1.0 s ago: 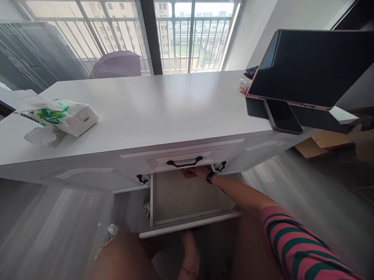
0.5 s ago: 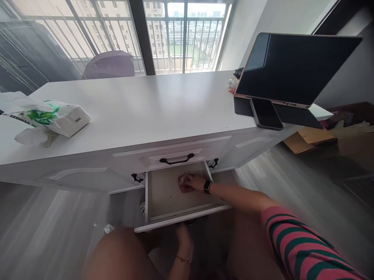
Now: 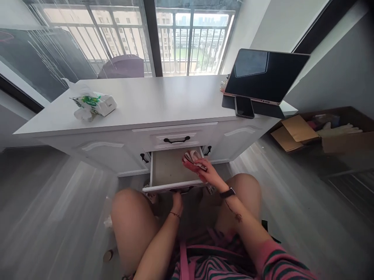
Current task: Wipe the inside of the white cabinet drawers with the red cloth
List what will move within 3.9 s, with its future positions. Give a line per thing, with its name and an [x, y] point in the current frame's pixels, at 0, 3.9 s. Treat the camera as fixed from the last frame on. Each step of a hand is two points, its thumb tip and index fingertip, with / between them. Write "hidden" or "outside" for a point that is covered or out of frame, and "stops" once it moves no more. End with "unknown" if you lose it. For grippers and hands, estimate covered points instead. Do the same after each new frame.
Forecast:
red patterned cloth: [193, 162] [208, 198]
white drawer with black handle: [175, 171] [178, 159]
left hand: [182, 190]/[180, 187] [201, 196]/[200, 190]
right hand: [198, 171]/[194, 165] [217, 191]/[214, 186]

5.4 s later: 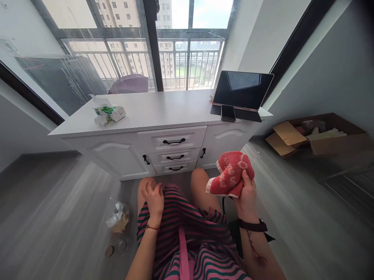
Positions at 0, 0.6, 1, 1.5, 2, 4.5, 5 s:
red patterned cloth: [231, 174] [232, 175] [193, 192] [182, 203] [183, 205] hidden [175, 143]
white drawer with black handle: [174, 140] [174, 140] [174, 140] [174, 140] [174, 140] [174, 148] [185, 154]
left hand: [162, 188]/[164, 184] [193, 191]/[197, 190] [182, 184]/[190, 182] [175, 191]/[179, 187] [174, 193]/[181, 189] unknown
right hand: [244, 170]/[241, 166] [244, 171]/[242, 168] [193, 190]/[190, 181] [184, 196]/[181, 188] [184, 195]/[181, 188] [175, 168]/[176, 166] [176, 180]/[176, 177]

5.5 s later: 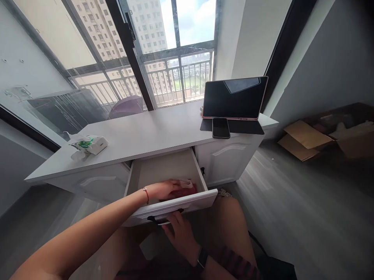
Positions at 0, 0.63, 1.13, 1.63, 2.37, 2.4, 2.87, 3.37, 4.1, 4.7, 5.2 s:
red patterned cloth: [172, 174] [188, 165] [181, 157] [169, 183] [164, 164] [162, 162] [152, 175] [160, 199] [136, 207] [109, 215] [177, 194]
white drawer with black handle: [167, 185] [171, 185] [171, 185] [166, 187] [168, 185] [168, 185] [166, 186] [166, 187] [163, 186] [158, 186] [157, 182]
right hand: [164, 226]/[164, 220] [165, 228]/[163, 224] [165, 227]/[163, 220] [165, 227]/[165, 221] [166, 229]/[166, 222] [166, 229]/[166, 222] [166, 227]/[166, 221] [165, 228]/[166, 222] [164, 216]/[165, 211] [189, 220]/[187, 216] [203, 182]/[199, 175]

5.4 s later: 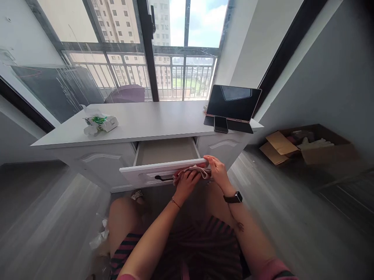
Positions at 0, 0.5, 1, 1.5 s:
red patterned cloth: [193, 172] [168, 184] [133, 181] [176, 173]
left hand: [193, 180]/[199, 173] [170, 191]/[183, 186] [133, 190]/[147, 184] [180, 182]/[191, 174]

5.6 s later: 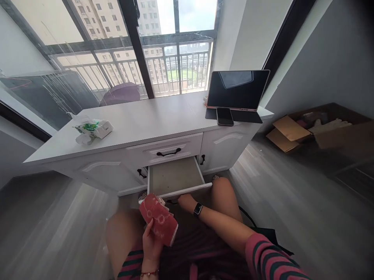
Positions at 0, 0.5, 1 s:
red patterned cloth: [159, 219] [163, 208] [176, 172]
left hand: [154, 219]/[155, 209] [162, 205]/[162, 197] [177, 174]/[180, 168]

